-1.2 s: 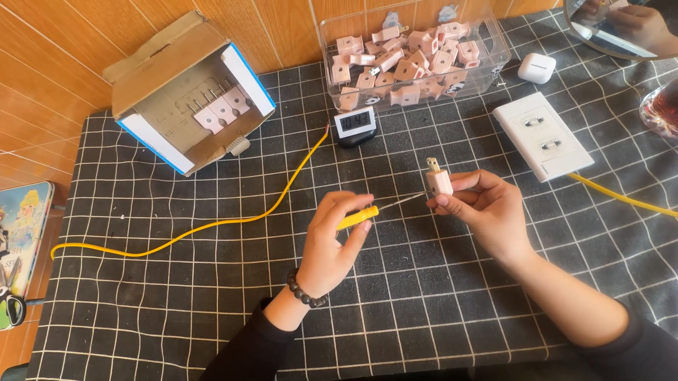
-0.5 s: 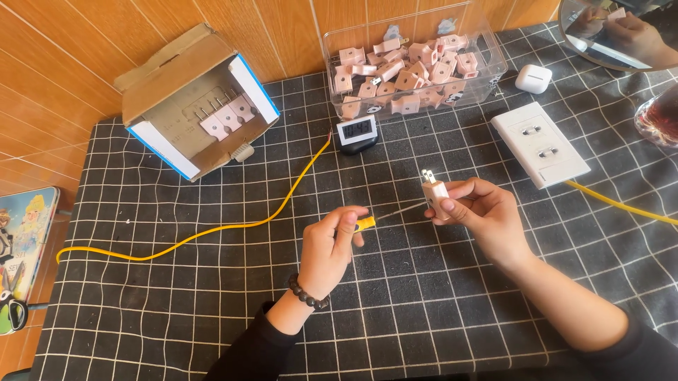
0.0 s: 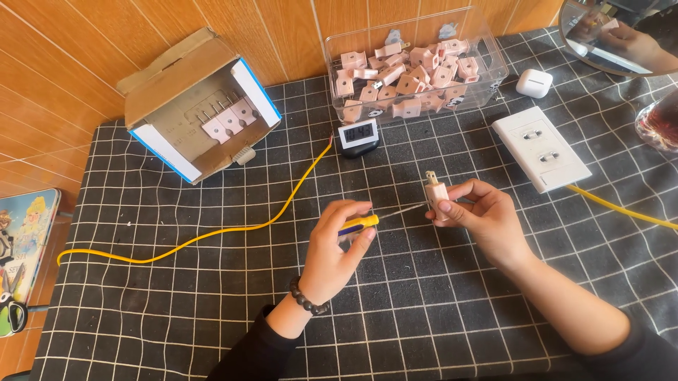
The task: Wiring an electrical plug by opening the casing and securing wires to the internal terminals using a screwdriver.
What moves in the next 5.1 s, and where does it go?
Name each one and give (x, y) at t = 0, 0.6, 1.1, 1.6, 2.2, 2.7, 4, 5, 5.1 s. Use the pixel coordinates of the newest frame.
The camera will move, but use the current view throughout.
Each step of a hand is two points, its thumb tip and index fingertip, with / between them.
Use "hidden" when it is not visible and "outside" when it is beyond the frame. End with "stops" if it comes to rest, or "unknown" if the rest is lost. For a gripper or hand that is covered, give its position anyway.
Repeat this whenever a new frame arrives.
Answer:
pink plug casing: (436, 198) (434, 198) (434, 196) (434, 197) (439, 194) (443, 199) (481, 169) (494, 166) (495, 164)
white power socket: (541, 148) (541, 148) (541, 148) (541, 148) (541, 148) (541, 148) (541, 148) (570, 140) (568, 140)
left hand: (372, 228)/(369, 205) (356, 218)/(370, 217) (373, 223)/(371, 208) (371, 227)/(377, 214) (361, 219)/(366, 214) (361, 220)/(366, 216) (359, 222)/(364, 218) (366, 224)/(369, 222) (366, 225)/(370, 223)
right hand: (440, 204)/(442, 200) (437, 202)/(440, 200) (436, 199)/(439, 198) (437, 198)/(438, 193) (441, 194)/(432, 182) (443, 199)/(448, 187) (475, 157)/(466, 165) (484, 160)/(501, 148) (493, 152)/(512, 134)

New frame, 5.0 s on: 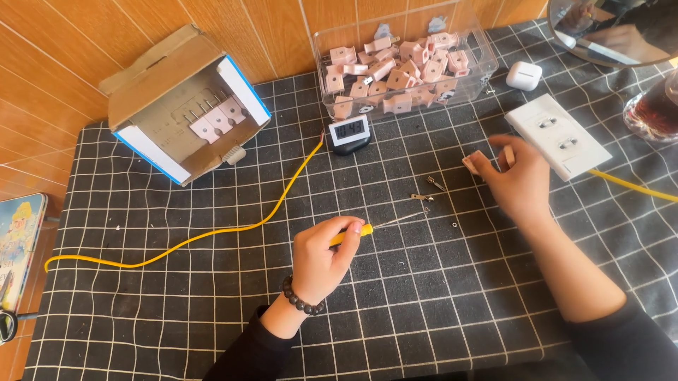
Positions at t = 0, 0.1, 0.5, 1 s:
right hand: (475, 157)/(492, 144) (484, 148)/(502, 130) (480, 158)/(472, 145) (465, 169)/(467, 157)

